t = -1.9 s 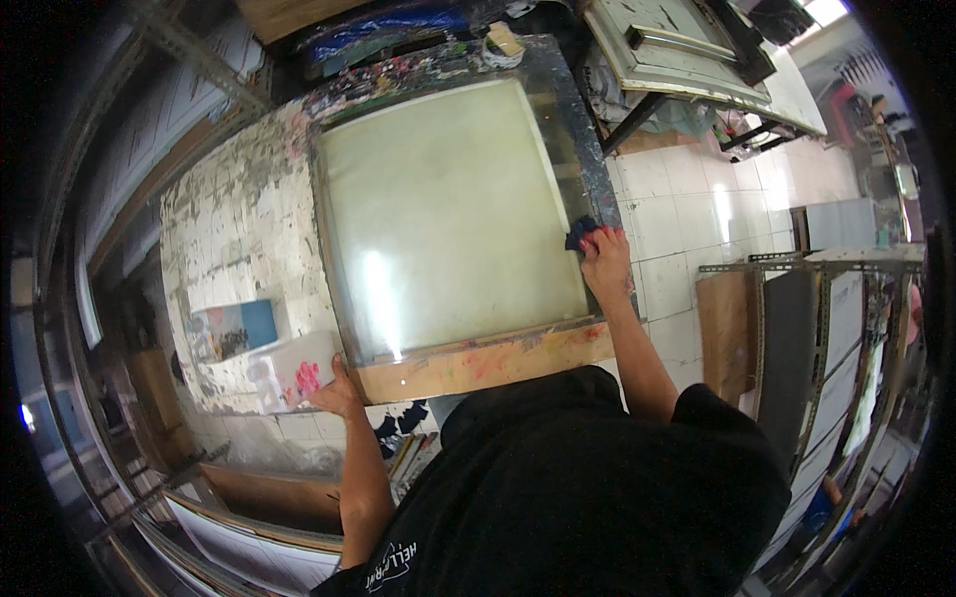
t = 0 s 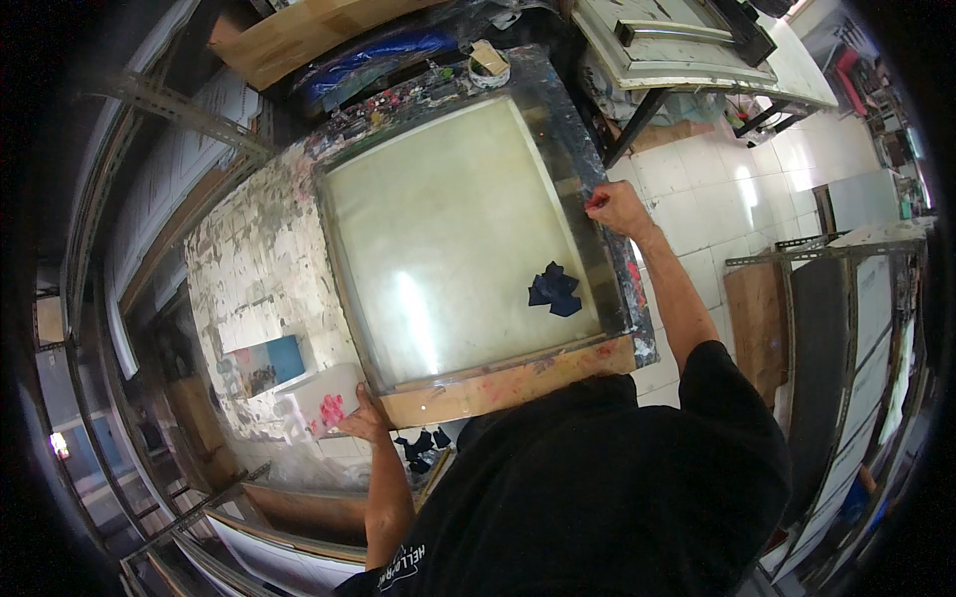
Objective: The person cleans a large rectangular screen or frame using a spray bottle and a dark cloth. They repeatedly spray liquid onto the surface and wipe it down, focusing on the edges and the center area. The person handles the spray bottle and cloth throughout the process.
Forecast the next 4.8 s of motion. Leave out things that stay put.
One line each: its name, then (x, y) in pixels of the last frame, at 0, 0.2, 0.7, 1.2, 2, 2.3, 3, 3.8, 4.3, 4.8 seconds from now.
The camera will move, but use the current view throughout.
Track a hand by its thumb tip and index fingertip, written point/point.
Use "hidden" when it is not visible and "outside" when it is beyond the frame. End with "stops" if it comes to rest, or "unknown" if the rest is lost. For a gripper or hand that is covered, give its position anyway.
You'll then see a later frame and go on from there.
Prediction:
dark navy cloth: (554, 290) (554, 290) (554, 290) (554, 290) (554, 290) (565, 259) (581, 171) (583, 221) (585, 221) (593, 238)
right hand: (587, 209)/(592, 204) (587, 211)/(596, 207) (589, 209)/(599, 205) (577, 183)/(575, 165) (577, 237)/(579, 218) (572, 268)/(573, 264) (582, 180)/(588, 181) (590, 225)/(595, 226) (587, 229)/(594, 221) (598, 250)/(595, 239)

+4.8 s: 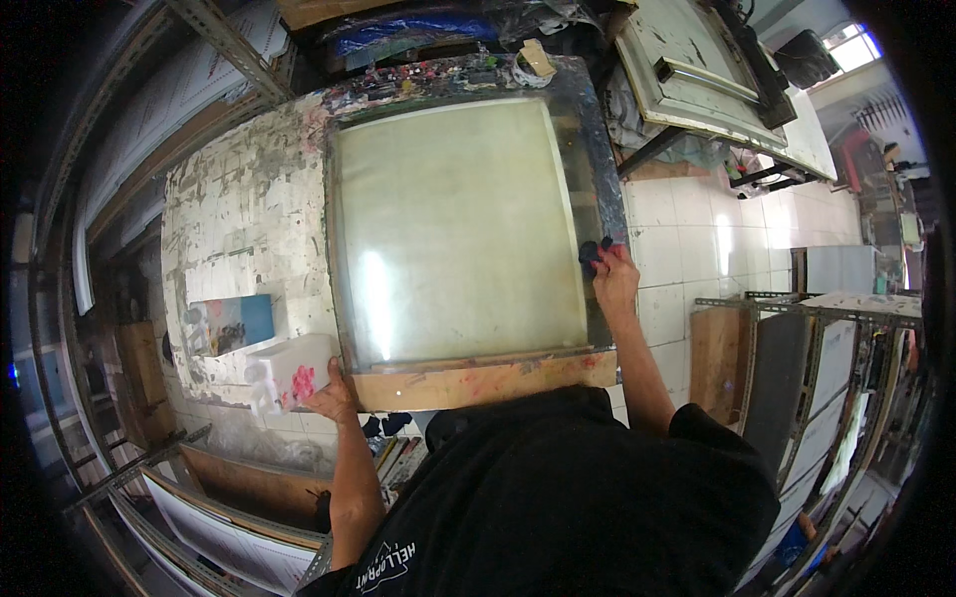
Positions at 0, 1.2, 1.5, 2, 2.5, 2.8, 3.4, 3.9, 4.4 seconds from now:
dark navy cloth: (595, 254) (600, 262) (575, 145) (574, 128) (578, 129) (575, 133) (573, 131) (566, 112) (580, 169)
right hand: (597, 265)/(597, 254) (607, 266)/(609, 259) (584, 151)/(586, 144) (581, 134)/(584, 125) (585, 135)/(589, 127) (580, 139)/(585, 130) (580, 141)/(582, 133) (574, 119)/(575, 112) (588, 173)/(594, 168)

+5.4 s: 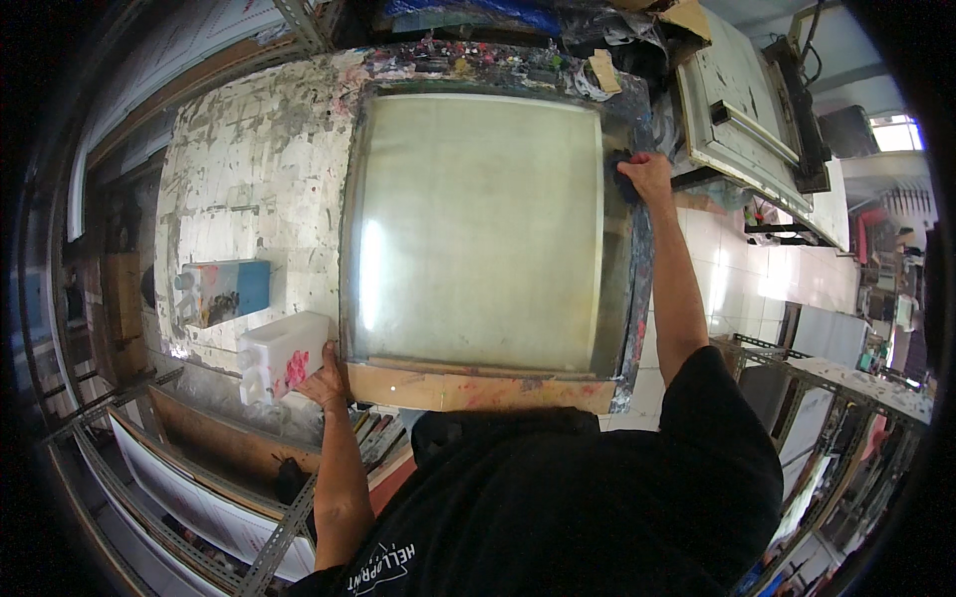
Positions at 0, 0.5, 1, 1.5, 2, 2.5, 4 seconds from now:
dark navy cloth: (626, 172) (628, 160) (621, 161) (621, 156) (603, 191) (617, 138) (638, 143)
right hand: (620, 165)/(632, 166) (629, 156)/(638, 158) (623, 166)/(630, 163) (622, 161)/(630, 161) (633, 203)/(646, 184) (605, 150)/(630, 134) (604, 151)/(637, 141)

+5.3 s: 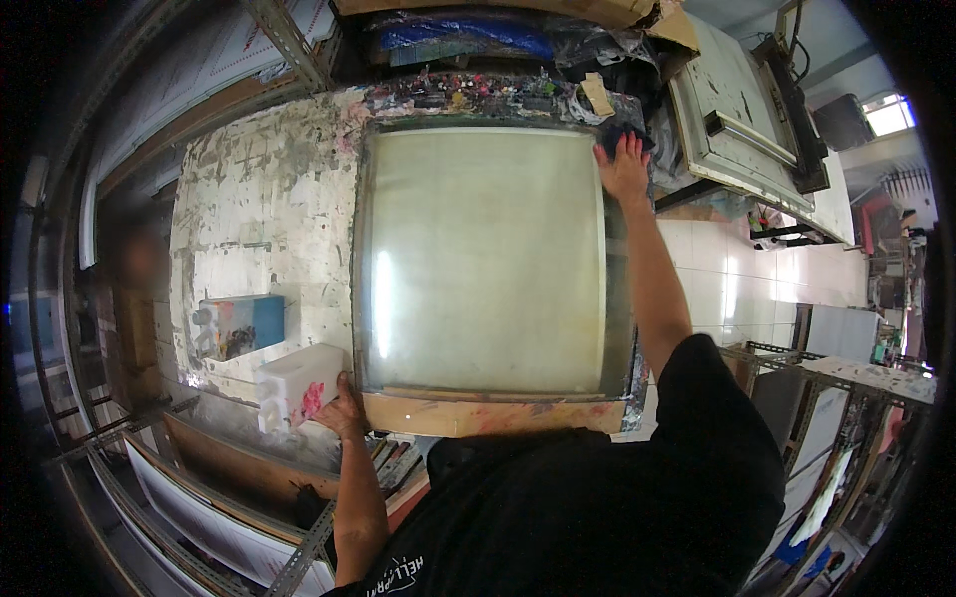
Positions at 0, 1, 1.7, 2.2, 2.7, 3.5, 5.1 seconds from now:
dark navy cloth: (620, 142) (614, 332) (619, 322) (436, 336) (471, 352) (496, 357) (480, 367)
left hand: (342, 373)/(323, 376) (342, 368)/(309, 376) (348, 365)/(306, 368) (338, 411)/(293, 409) (409, 518)/(387, 520) (400, 523)/(385, 526) (414, 507)/(404, 510)
right hand: (593, 148)/(626, 134) (577, 361)/(612, 327) (573, 339)/(614, 313) (413, 379)/(429, 335) (438, 382)/(465, 344) (471, 379)/(490, 348) (496, 366)/(496, 359)

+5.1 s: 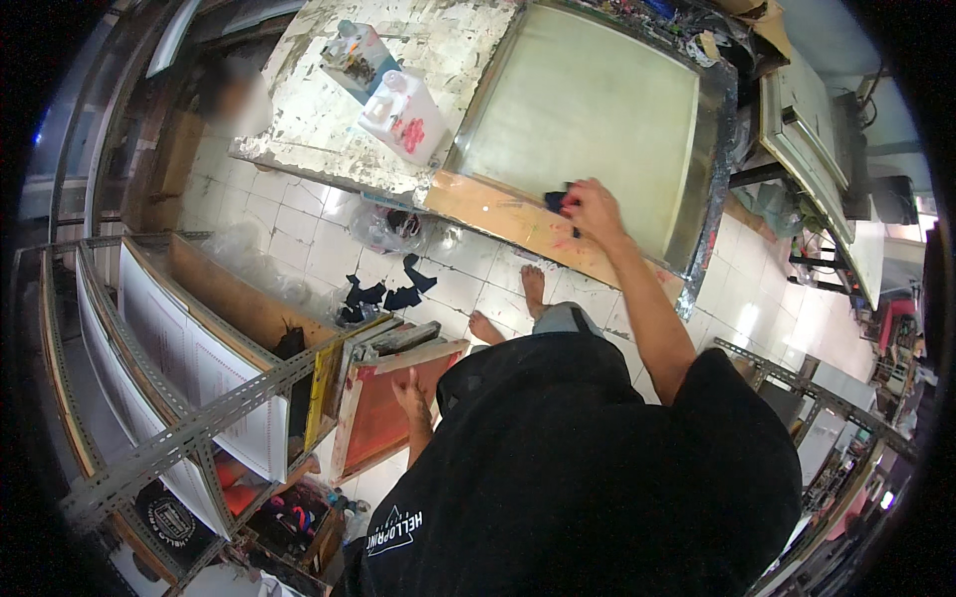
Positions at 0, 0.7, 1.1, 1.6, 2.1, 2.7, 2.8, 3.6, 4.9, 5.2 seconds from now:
dark navy cloth: (563, 204) (670, 218) (667, 218) (667, 219) (668, 218) (550, 211) (547, 209) (568, 217) (569, 217) (579, 193)
left hand: (413, 365)/(397, 372) (536, 248)/(526, 213) (560, 252)/(555, 217) (560, 247)/(552, 216) (562, 251)/(556, 220) (527, 237)/(465, 194) (528, 239)/(460, 197) (538, 239)/(465, 199) stops
right hand: (578, 208)/(580, 202) (668, 218)/(674, 217) (667, 218)/(673, 218) (666, 219)/(672, 218) (668, 219)/(672, 217) (557, 216)/(559, 214) (558, 215)/(560, 214) (570, 210)/(570, 207) (570, 213)/(569, 211) (572, 181)/(569, 178)

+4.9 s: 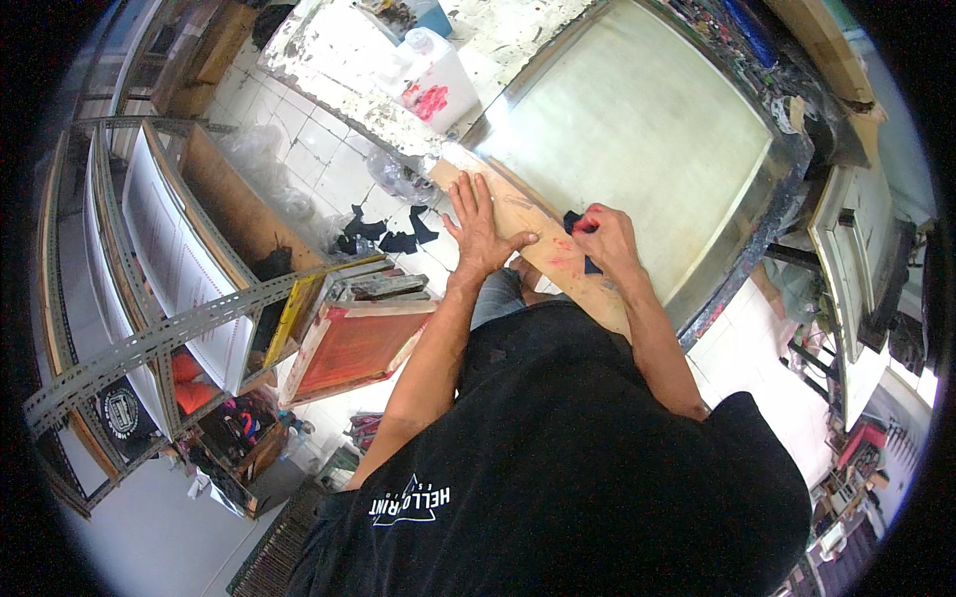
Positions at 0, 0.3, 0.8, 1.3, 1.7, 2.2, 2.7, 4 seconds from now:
dark navy cloth: (578, 233) (598, 212) (564, 214) (590, 244) (594, 253) (560, 207) (522, 148) (729, 140)
right hand: (580, 230)/(581, 226) (595, 197)/(593, 192) (574, 224)/(573, 215) (592, 248)/(595, 242) (591, 252)/(591, 246) (565, 206)/(569, 179) (487, 193)/(493, 156) (675, 131)/(705, 117)

